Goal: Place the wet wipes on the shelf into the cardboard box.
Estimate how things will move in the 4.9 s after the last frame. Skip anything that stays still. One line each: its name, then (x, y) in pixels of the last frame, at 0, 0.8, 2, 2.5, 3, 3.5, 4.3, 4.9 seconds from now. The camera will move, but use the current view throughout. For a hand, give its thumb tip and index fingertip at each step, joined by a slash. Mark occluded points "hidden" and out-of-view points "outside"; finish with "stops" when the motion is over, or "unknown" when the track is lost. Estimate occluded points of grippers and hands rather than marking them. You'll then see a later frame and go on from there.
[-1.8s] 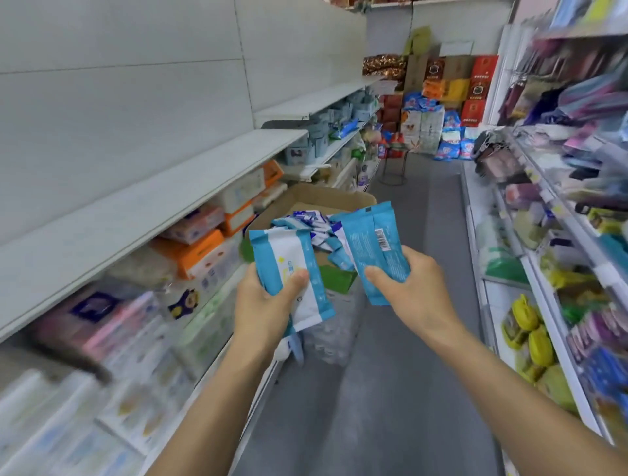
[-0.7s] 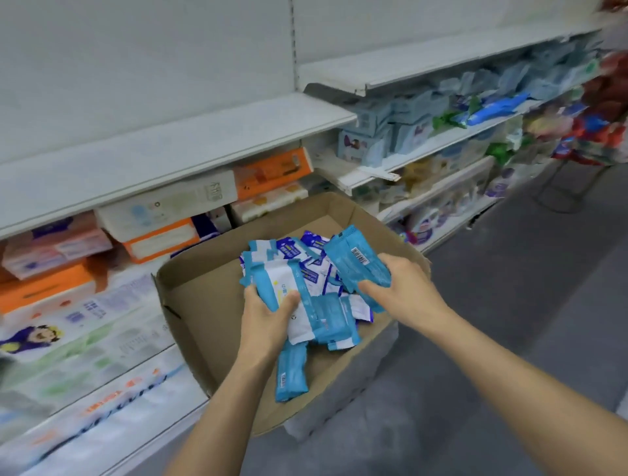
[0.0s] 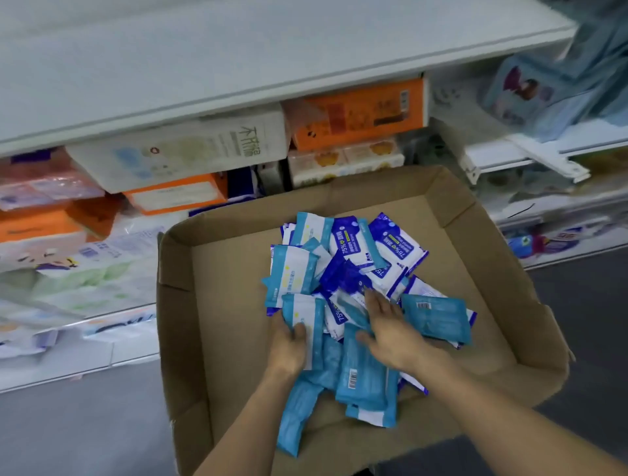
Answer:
teal and white wet wipe packs: (303, 329) (292, 460) hidden hidden hidden hidden hidden hidden
left hand: (296, 325)/(295, 314) (306, 448)/(230, 353) unknown
right hand: (356, 332)/(369, 290) (358, 401)/(346, 313) unknown

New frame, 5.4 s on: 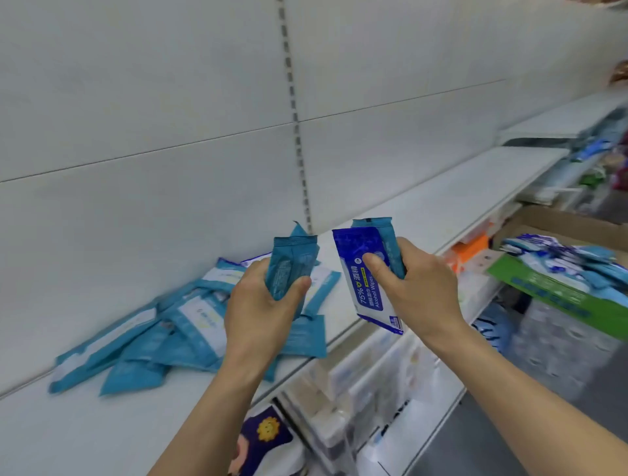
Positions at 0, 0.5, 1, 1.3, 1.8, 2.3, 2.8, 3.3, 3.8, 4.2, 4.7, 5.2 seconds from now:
teal and white wet wipe packs: (291, 265) (595, 254) outside outside (589, 208) (540, 241) (536, 246) (536, 246) (536, 246) hidden hidden hidden
dark blue and teal wet wipe packs: (369, 275) outside outside outside outside (569, 229) (573, 233) (573, 233) hidden hidden hidden hidden
left hand: (312, 274)/(303, 268) (627, 259)/(599, 250) outside outside (593, 208)/(592, 207) (550, 240)/(532, 234) (562, 247)/(533, 237) outside/(618, 215) outside outside (533, 365)/(470, 388) (251, 407)/(161, 390)
right hand: (375, 251)/(394, 267) outside outside outside outside (563, 226)/(552, 225) (571, 243)/(545, 236) outside/(620, 205) outside outside/(626, 237) (480, 328)/(432, 282) (292, 375)/(268, 322)

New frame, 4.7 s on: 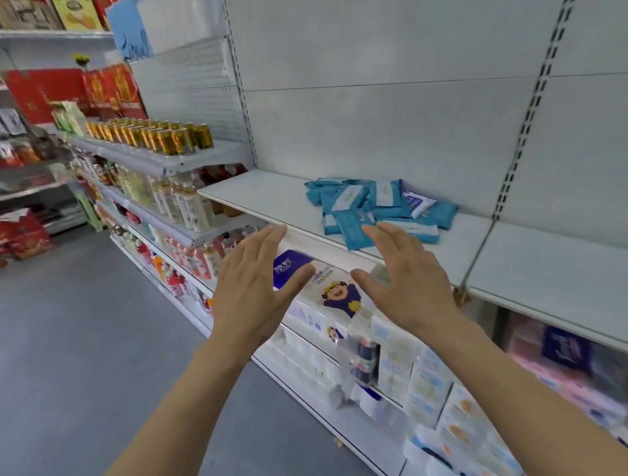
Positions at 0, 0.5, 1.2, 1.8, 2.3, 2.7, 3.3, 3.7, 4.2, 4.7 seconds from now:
teal and white wet wipe packs: (329, 184) (329, 184) (329, 184) (337, 182) (321, 181) (303, 182) (309, 158) (361, 227) outside hidden
teal wet wipe packs: hidden hidden (341, 188) (344, 187) (345, 181) (345, 179) (341, 164) (391, 258) hidden hidden
left hand: (312, 267)/(283, 230) (284, 201)/(283, 179) (312, 191)/(321, 173) (320, 187)/(342, 180) (314, 185)/(322, 179) (306, 185)/(305, 180) (313, 163)/(313, 156) (361, 240)/(363, 227) outside unknown
right hand: (354, 268)/(367, 221) (324, 231)/(348, 208) (321, 197)/(352, 184) (333, 204)/(352, 179) (332, 189)/(355, 176) (339, 185)/(349, 177) (331, 172)/(340, 159) (364, 275)/(387, 259) unknown

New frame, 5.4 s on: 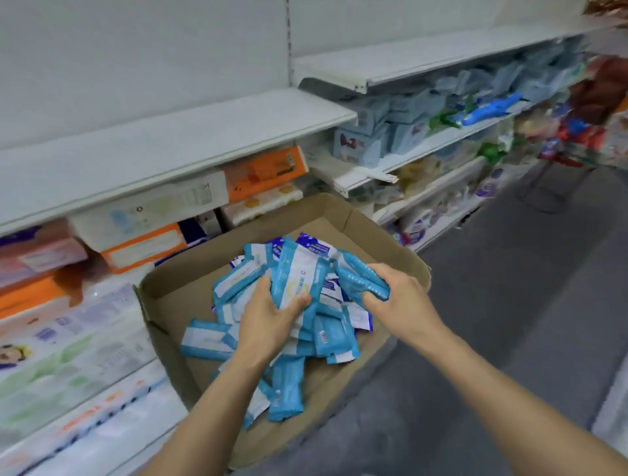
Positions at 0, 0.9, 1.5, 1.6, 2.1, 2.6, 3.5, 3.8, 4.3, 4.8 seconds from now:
teal and white wet wipe packs: (298, 282) (297, 350) stops
teal wet wipe packs: (361, 278) (327, 313) hidden hidden hidden hidden hidden hidden hidden hidden
left hand: (309, 292)/(291, 281) (292, 351)/(263, 328) outside outside unknown
right hand: (368, 295)/(355, 275) (324, 348)/(311, 308) (131, 466)/(122, 371) outside unknown

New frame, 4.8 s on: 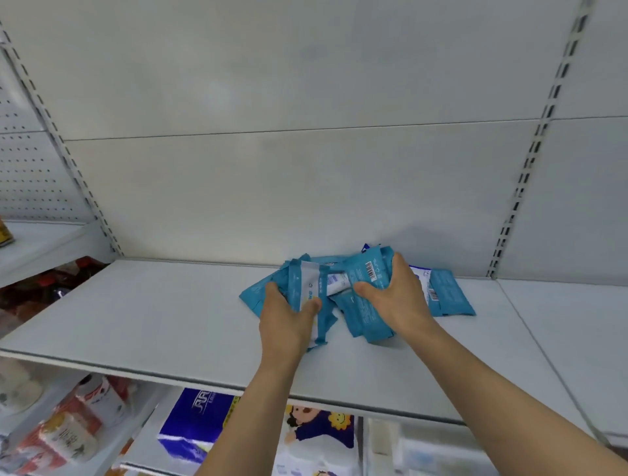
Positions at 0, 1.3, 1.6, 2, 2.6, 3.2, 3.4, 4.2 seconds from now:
teal and white wet wipe packs: (307, 297) hidden hidden hidden outside outside stops
teal wet wipe packs: (371, 292) hidden hidden hidden outside outside stops

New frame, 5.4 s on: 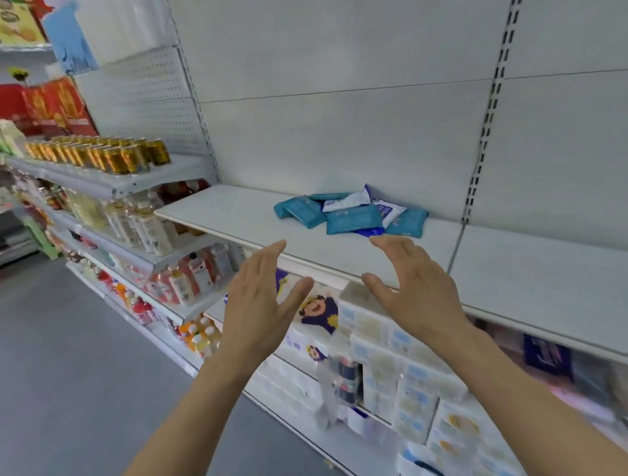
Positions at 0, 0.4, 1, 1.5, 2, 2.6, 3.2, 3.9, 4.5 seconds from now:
teal wet wipe packs: (302, 210) (302, 210) (308, 213) (301, 207) (294, 189) (376, 247) hidden hidden hidden
teal and blue-white wet wipe packs: (353, 216) (353, 216) (337, 213) (331, 195) (339, 188) (463, 282) hidden hidden hidden
left hand: (309, 278)/(284, 239) (284, 218)/(275, 200) (314, 208)/(301, 199) (306, 201)/(297, 195) (297, 185)/(289, 174) (378, 244)/(372, 218) unknown
right hand: (366, 272)/(373, 233) (338, 229)/(346, 211) (330, 220)/(343, 185) (328, 194)/(341, 187) (327, 192)/(337, 193) (427, 286)/(452, 298) unknown

